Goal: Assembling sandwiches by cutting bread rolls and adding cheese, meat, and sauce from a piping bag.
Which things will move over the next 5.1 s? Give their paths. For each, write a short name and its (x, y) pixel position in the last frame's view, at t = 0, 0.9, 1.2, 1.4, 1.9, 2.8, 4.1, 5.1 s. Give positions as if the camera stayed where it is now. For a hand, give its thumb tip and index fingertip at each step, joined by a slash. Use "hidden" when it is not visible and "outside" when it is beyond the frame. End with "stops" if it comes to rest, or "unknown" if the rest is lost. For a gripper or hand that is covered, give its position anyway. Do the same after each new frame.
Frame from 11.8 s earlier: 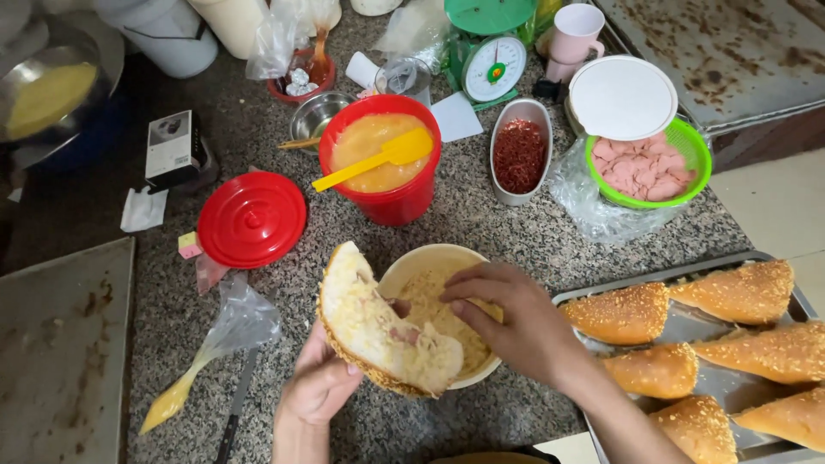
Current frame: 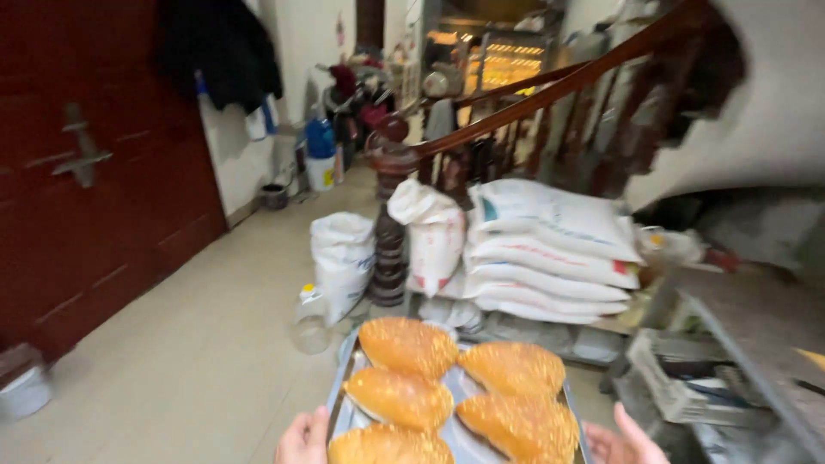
metal tray of sesame rolls: (456, 410) (172, 198) outside outside (113, 77) (285, 76) (422, 84) (490, 95)
left hand: (321, 410)/(319, 441) (93, 233)/(92, 255) outside outside (96, 75)/(96, 87) (268, 76)/(265, 82) (407, 86)/(407, 89) (475, 94)/(474, 96)
right hand: (617, 405)/(569, 427) (293, 200)/(270, 220) (134, 135)/(117, 155) (62, 94)/(53, 117) (145, 66)/(139, 85) (312, 70)/(306, 81) (439, 76)/(436, 78) (506, 93)/(503, 96)

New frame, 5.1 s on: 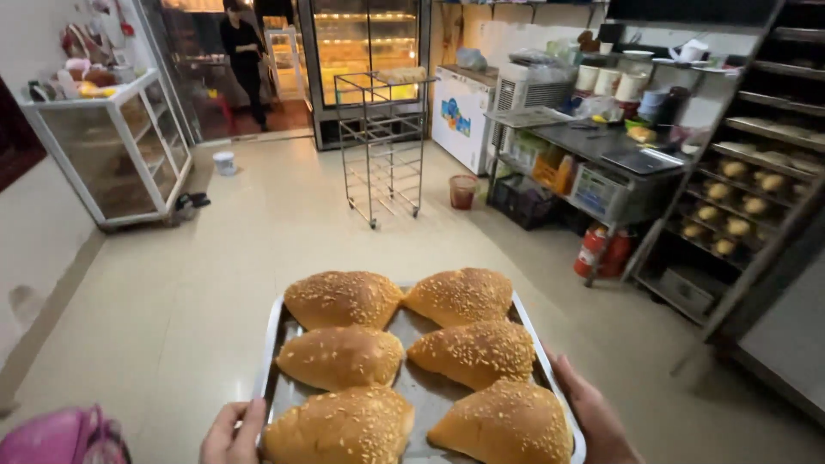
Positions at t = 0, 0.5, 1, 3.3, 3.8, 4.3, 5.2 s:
metal tray of sesame rolls: (410, 382) (443, 191) (399, 119) (352, 74) (361, 72) hidden hidden
left hand: (260, 401)/(263, 422) (370, 182)/(365, 187) (347, 145)/(345, 150) (330, 85)/(332, 91) unknown
right hand: (554, 354)/(507, 349) (520, 189)/(518, 185) (444, 104)/(440, 108) unknown

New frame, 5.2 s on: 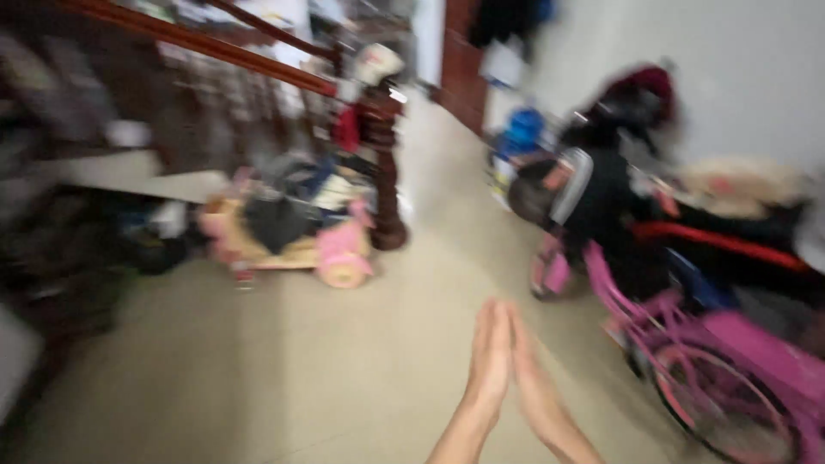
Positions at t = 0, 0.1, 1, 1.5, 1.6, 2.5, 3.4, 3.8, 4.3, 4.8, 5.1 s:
left hand: (499, 310)/(490, 301) (564, 245)/(566, 231) (436, 173)/(433, 172) (449, 110)/(450, 114) (443, 103)/(444, 107) (416, 84)/(418, 87) (391, 81)/(393, 84) (385, 76)/(383, 76) (357, 67)/(358, 68) (334, 62)/(333, 63) (309, 65)/(308, 65)
right hand: (518, 339)/(514, 313) (528, 312)/(520, 303) (480, 153)/(469, 160) (485, 145)/(484, 147) (479, 134)/(480, 137) (447, 95)/(447, 95) (418, 82)/(417, 83) (409, 75)/(408, 76) (369, 68)/(369, 70) (344, 67)/(344, 69) (317, 61)/(317, 63)

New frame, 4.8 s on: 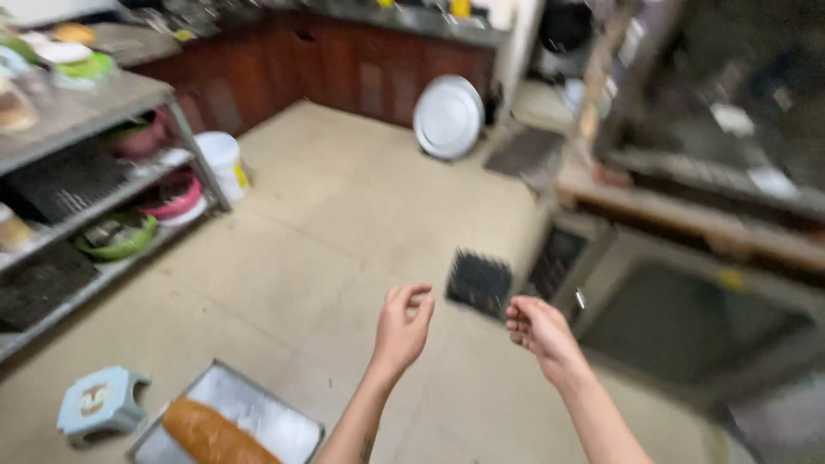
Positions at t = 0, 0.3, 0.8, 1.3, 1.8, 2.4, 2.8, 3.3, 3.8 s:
left hand: (428, 298)/(429, 288) (307, 226)/(310, 224) (280, 133)/(283, 133) (155, 141)/(155, 143) (39, 129)/(47, 132) outside outside outside outside
right hand: (517, 301)/(512, 303) (393, 198)/(388, 205) (333, 118)/(331, 125) (192, 90)/(191, 94) (94, 79)/(93, 84) (6, 69)/(10, 73) outside outside outside

